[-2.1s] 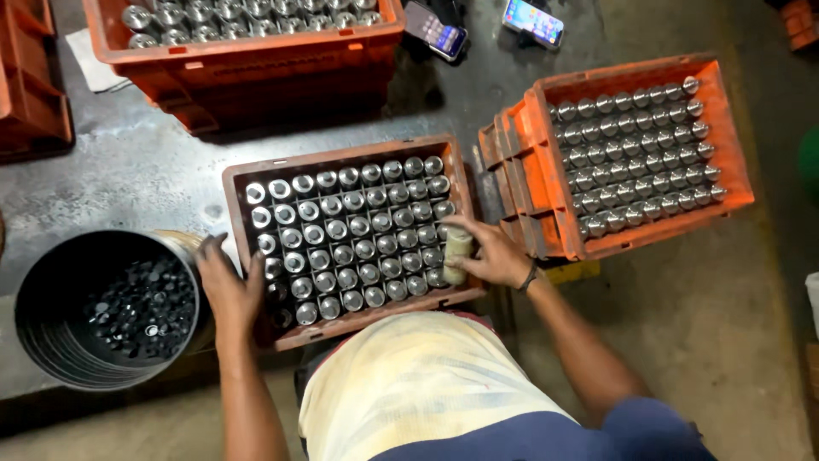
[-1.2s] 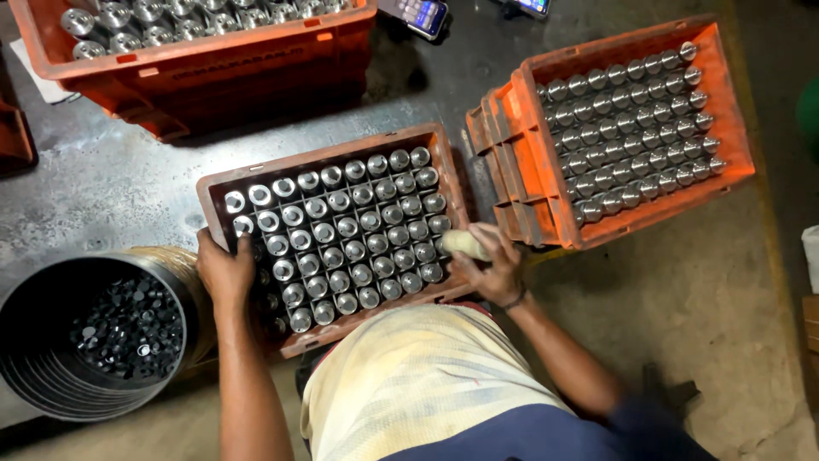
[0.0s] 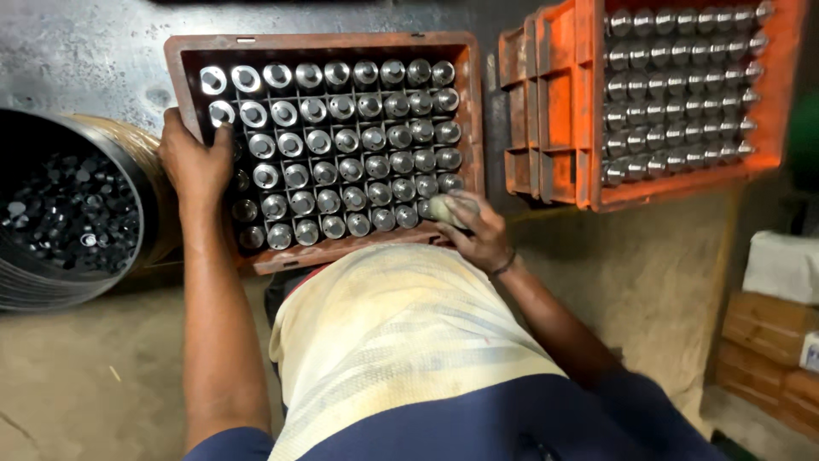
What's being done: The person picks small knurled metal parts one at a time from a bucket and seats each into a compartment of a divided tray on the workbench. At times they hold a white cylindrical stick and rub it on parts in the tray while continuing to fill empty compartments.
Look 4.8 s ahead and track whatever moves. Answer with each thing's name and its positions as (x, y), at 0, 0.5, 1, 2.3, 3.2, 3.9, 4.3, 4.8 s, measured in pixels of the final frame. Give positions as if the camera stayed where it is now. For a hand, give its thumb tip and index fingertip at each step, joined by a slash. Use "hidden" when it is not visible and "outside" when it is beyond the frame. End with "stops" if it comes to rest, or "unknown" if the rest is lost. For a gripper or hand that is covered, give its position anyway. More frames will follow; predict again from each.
white cylindrical stick: (449, 210) (472, 163) (474, 116) (458, 48) (401, 46) (403, 125) (420, 133) (437, 169)
right hand: (436, 229)/(446, 198) (460, 167)/(496, 146) (459, 121)/(503, 83) (455, 35)/(479, 3) (388, 44)/(405, 3) (395, 122)/(406, 105) (405, 139)/(414, 108) (421, 156)/(454, 128)

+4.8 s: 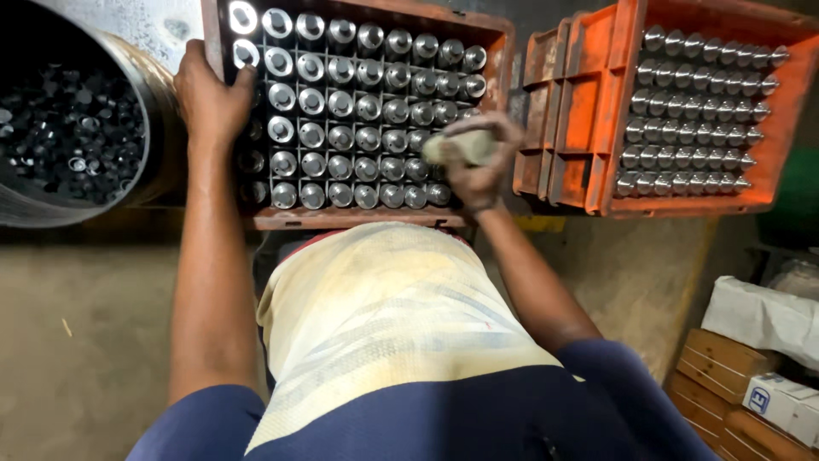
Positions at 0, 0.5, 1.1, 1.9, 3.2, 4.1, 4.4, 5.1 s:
white cylindrical stick: (461, 149) (464, 121) (439, 169) (422, 200) (371, 206) (334, 202) (343, 146) (376, 115)
left hand: (249, 69)/(214, 53) (250, 72)/(210, 51) (250, 73)/(214, 52) (240, 68)/(199, 34) (245, 67)/(221, 47) (247, 64)/(215, 36) (246, 65)/(215, 43) (252, 65)/(219, 47)
right hand: (446, 133)/(485, 109) (441, 110)/(479, 80) (446, 154)/(461, 150) (407, 198)/(414, 200) (373, 207)/(369, 206) (344, 204)/(340, 207) (365, 149)/(355, 148) (388, 92)/(374, 94)

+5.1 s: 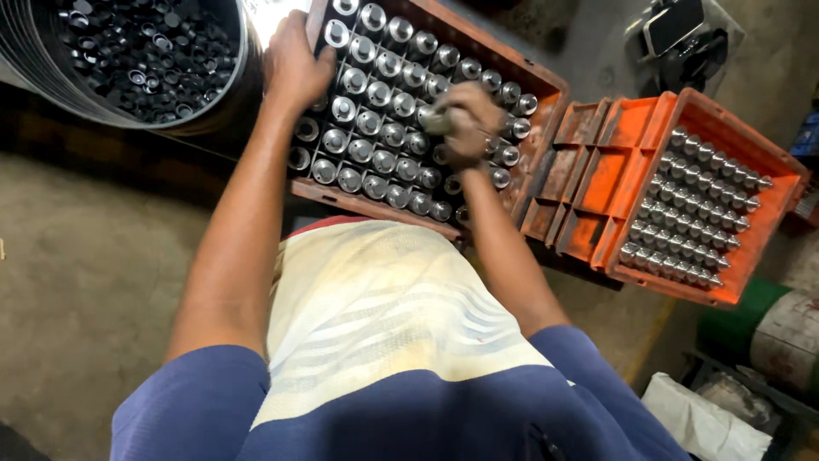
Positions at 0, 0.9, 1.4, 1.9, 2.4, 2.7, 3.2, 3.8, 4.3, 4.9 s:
white cylindrical stick: (443, 122) (461, 64) (462, 58) (462, 37) (471, 28) (477, 43) (483, 9) (413, 10) outside (393, 46)
left hand: (333, 45)/(309, 20) (333, 47)/(309, 22) (324, 15)/(311, 26) (329, 18)/(311, 23) (327, 22)/(310, 27) (328, 21)/(311, 22) (330, 22)/(313, 28) (330, 18)/(311, 19) (318, 13)/(310, 27) (319, 10)/(310, 22)
right hand: (462, 105)/(446, 103) (489, 59)/(468, 53) (502, 17)/(479, 18) (490, 3)/(471, 2) (504, 0)/(484, 1) (517, 5)/outside outside outside outside (413, 17)/(405, 0)

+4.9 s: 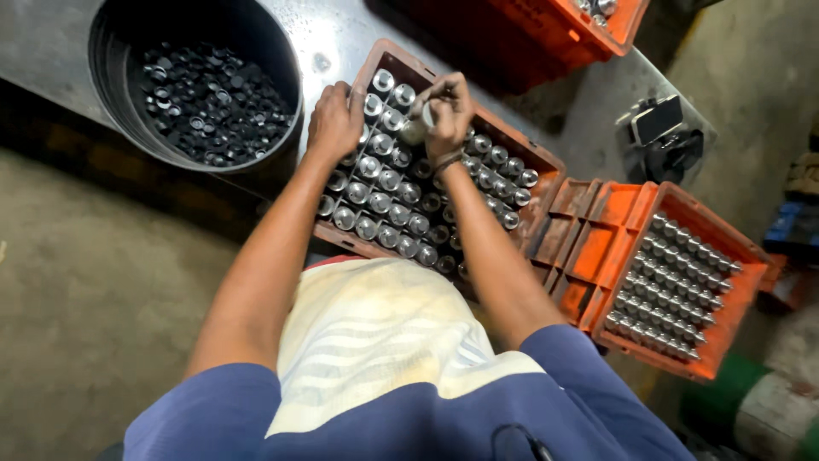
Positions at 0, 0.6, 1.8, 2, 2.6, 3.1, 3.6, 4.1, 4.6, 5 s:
white cylindrical stick: (421, 123) (411, 155) (383, 206) (382, 206) (374, 231) (320, 205) (352, 166) (380, 129) (404, 76) (420, 57)
left hand: (360, 85)/(350, 91) (361, 81)/(352, 89) (356, 72)/(354, 85) (354, 67)/(356, 83) (354, 66)/(356, 81) (366, 89)/(366, 83) (363, 81)/(367, 87) (353, 60)/(354, 82) (346, 89)/(353, 86) (349, 96)/(353, 93)
right hand: (441, 102)/(436, 90) (436, 131)/(431, 121) (395, 199)/(393, 192) (396, 198)/(396, 193) (382, 225)/(382, 221) (326, 198)/(324, 192) (372, 144)/(370, 133) (407, 106)/(402, 91) (432, 60)/(432, 46) (448, 38)/(449, 21)

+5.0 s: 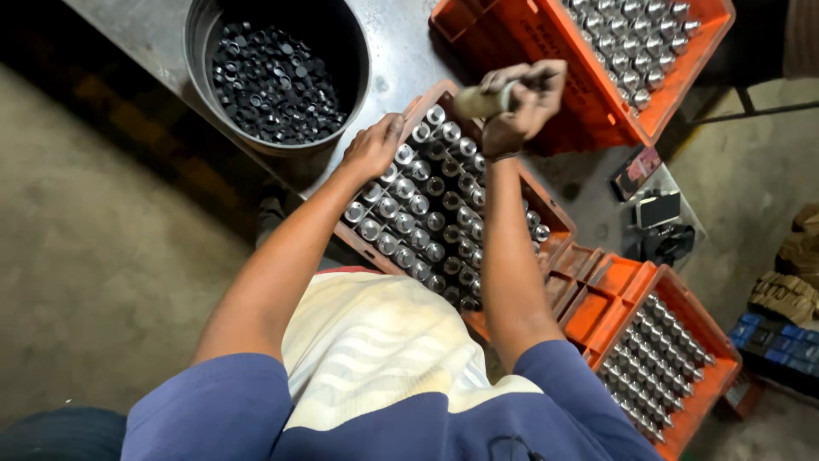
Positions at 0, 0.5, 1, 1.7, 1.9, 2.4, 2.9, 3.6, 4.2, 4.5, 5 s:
white cylindrical stick: (484, 101) (475, 138) (466, 116) (420, 185) (319, 86) (290, 77) (280, 90) stops
left hand: (400, 119)/(401, 117) (401, 120)/(400, 119) (399, 120)/(397, 116) (430, 217)/(426, 177) (334, 118)/(313, 76) (314, 75)/(314, 56) (475, 166)/(470, 148) (475, 161)/(469, 144) (462, 177)/(463, 159) (467, 190)/(461, 168) (471, 176)/(463, 160)
right hand: (510, 92)/(515, 78) (507, 108)/(512, 99) (492, 81)/(490, 67) (479, 188)/(490, 169) (484, 227)/(487, 220) (474, 255)/(483, 248) (488, 177)/(505, 176) (498, 176)/(503, 180) (479, 191)/(495, 174) (466, 190)/(479, 186) (482, 197)/(487, 194)

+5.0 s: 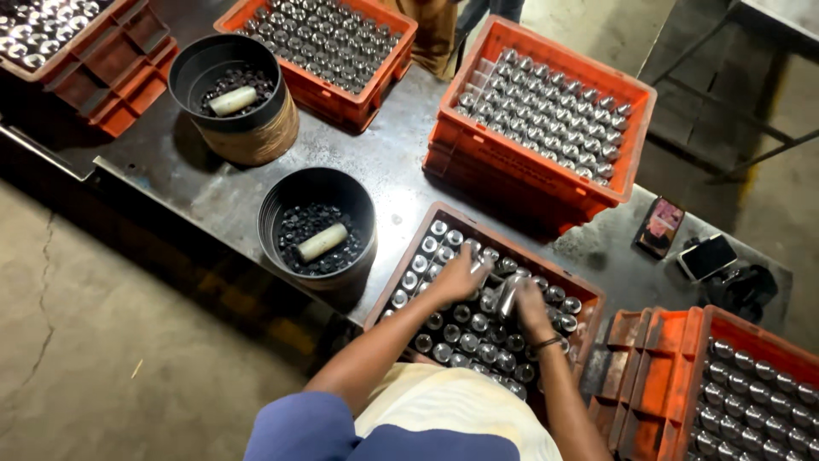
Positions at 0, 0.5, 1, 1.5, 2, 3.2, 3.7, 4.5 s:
shiny metal cylindrical part: hidden hidden hidden hidden (462, 306) (449, 335) (453, 333) hidden
shiny metal cylindrical part: hidden hidden hidden hidden (506, 338) (485, 344) (472, 343) hidden
left hand: (484, 268)/(475, 258) (478, 300)/(470, 285) (482, 267)/(477, 278) (464, 323)/(456, 312) (470, 297)/(466, 297) (463, 338)/(444, 314) (455, 345)/(451, 319) (432, 327)/(427, 325)
right hand: (502, 285)/(508, 281) (486, 303)/(500, 297) (507, 296)/(515, 289) (483, 327)/(496, 315) (506, 323)/(500, 324) (480, 349)/(483, 333) (468, 354)/(473, 332) (493, 361)/(489, 354)

